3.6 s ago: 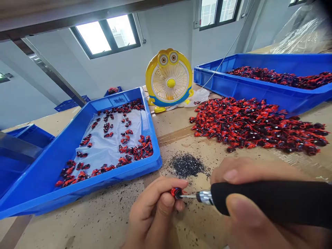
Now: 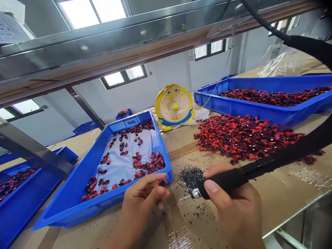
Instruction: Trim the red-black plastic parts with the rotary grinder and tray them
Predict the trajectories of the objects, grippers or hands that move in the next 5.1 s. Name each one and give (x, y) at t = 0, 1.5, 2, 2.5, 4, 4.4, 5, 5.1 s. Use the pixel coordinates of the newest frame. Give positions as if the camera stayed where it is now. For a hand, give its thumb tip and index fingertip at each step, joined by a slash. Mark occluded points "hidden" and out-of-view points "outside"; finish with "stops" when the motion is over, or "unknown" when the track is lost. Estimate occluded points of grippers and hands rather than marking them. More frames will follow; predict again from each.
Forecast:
black rotary grinder: (226, 183) (208, 220) hidden hidden hidden (208, 229) (207, 229) (210, 230)
red-black plastic part: (162, 183) (174, 219) (175, 221) stops
left hand: (165, 183)/(166, 177) (184, 232)/(181, 213) (186, 234)/(183, 216) (187, 241)/(183, 216) (189, 235)/(183, 215) stops
right hand: (204, 174)/(205, 178) (191, 229)/(201, 208) unknown

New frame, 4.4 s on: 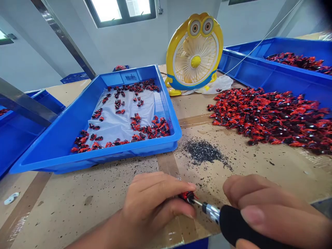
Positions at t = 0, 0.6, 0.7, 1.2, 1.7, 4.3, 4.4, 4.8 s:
black rotary grinder: (250, 229) (254, 232) (254, 232) (252, 227) (252, 230) hidden (272, 239) (259, 235)
left hand: (206, 221)/(194, 191) (206, 221)/(194, 192) (206, 220)/(197, 193) (209, 221)/(196, 192) (207, 225)/(196, 194) (201, 204)/(196, 185) (203, 207)/(196, 186) (204, 216)/(198, 193)
right hand: (233, 239)/(234, 216) (230, 247)/(238, 210) outside/(237, 214) outside/(239, 212) outside/(232, 216) unknown

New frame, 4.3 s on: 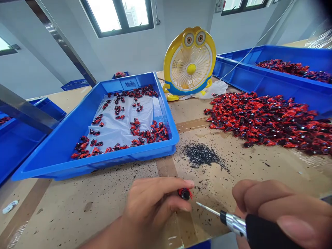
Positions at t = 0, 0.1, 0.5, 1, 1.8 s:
black rotary grinder: hidden (264, 236) (251, 233) (247, 234) (245, 232)
red-black plastic part: (185, 194) (185, 194) (187, 199) stops
left hand: (198, 205)/(193, 187) (199, 208)/(193, 188) (200, 217)/(195, 195) (204, 223)/(197, 197) (203, 217)/(197, 197)

